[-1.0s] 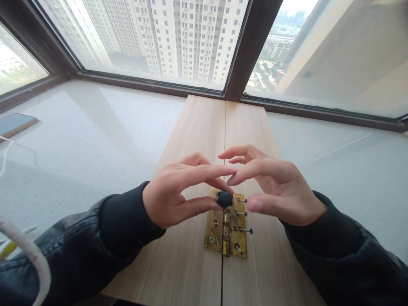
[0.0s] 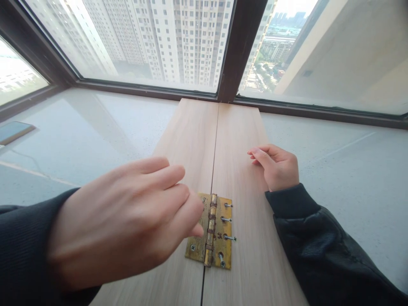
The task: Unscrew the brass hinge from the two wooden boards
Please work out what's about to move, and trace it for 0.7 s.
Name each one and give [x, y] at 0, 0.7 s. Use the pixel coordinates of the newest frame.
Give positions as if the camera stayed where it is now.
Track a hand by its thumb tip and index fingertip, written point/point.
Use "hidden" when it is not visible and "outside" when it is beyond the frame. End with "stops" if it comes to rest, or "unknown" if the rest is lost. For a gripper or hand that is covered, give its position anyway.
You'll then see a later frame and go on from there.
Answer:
left hand: [202, 216]/[173, 223] [181, 210]/[197, 217]

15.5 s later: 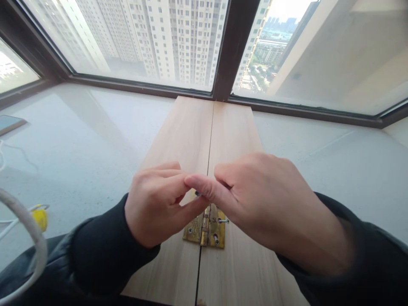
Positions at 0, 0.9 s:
black-handled screwdriver: [198, 193] [214, 181]
left hand: [207, 187]/[191, 201] [212, 194]/[220, 187]
right hand: [191, 176]/[236, 205] [201, 181]/[234, 185]

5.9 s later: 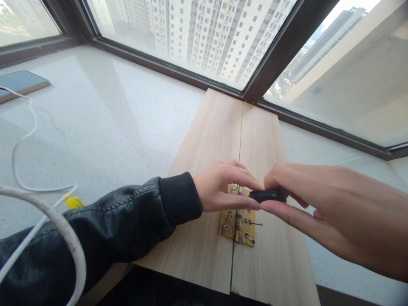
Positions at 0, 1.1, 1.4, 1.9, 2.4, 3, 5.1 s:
black-handled screwdriver: [263, 196] [263, 193] [259, 189] [261, 188] [259, 185] [254, 191] hidden
left hand: [265, 210]/[266, 200] [263, 208]/[266, 197] [266, 211]/[259, 191] [265, 208]/[257, 189] [265, 210]/[260, 189] [241, 163]/[226, 165] [232, 165]/[221, 170]

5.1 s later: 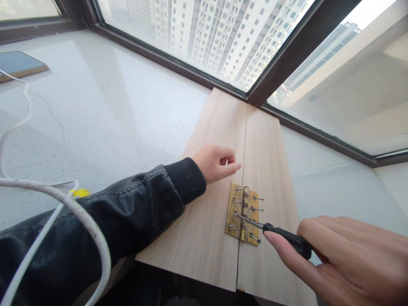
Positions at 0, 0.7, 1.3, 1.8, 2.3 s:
black-handled screwdriver: hidden [268, 233] [270, 228] [272, 227] [275, 226]
left hand: [239, 166]/[228, 171] [239, 166]/[228, 171] [239, 167]/[227, 172] [242, 180]/[232, 179] [237, 192]/[244, 184]

